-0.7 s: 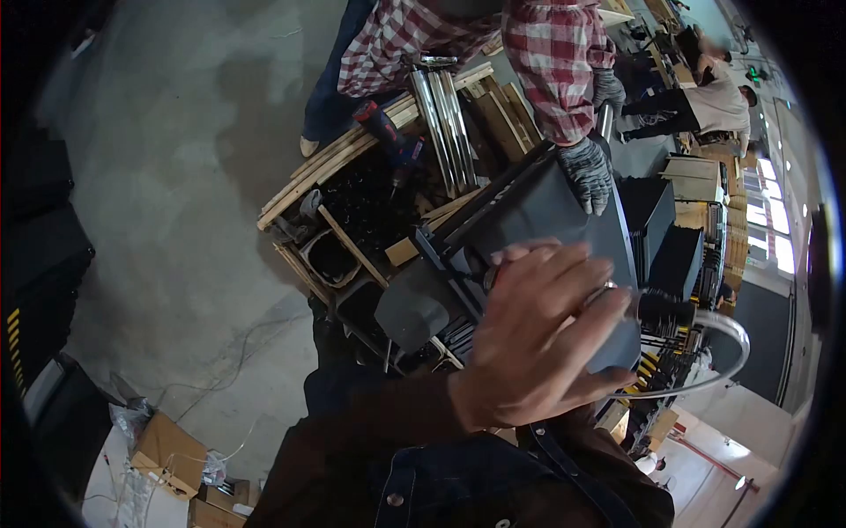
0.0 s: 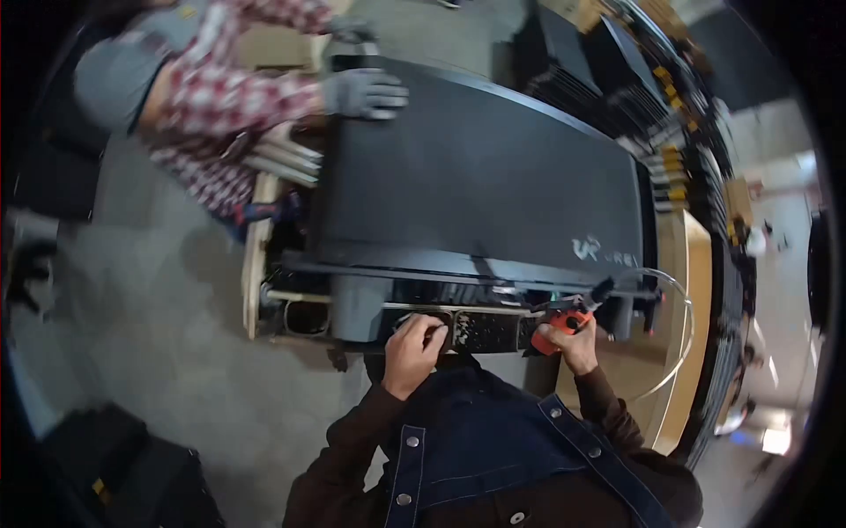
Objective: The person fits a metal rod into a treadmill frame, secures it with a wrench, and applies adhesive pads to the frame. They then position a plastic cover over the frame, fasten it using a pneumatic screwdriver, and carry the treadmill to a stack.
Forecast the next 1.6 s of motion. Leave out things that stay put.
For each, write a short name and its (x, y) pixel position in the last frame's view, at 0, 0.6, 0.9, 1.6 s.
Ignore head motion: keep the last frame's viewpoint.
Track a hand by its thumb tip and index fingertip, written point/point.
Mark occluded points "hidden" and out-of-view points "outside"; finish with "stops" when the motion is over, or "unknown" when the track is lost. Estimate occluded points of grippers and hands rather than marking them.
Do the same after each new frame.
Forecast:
orange pneumatic screwdriver with hose: (564, 321) (612, 348) (584, 324) hidden
left hand: (442, 328)/(437, 326) (564, 353)/(556, 354) (598, 362)/(590, 365) (682, 349)/(676, 350)
right hand: (544, 329)/(560, 310) (612, 349)/(612, 344) (586, 324)/(582, 319) (679, 367)/(676, 361)

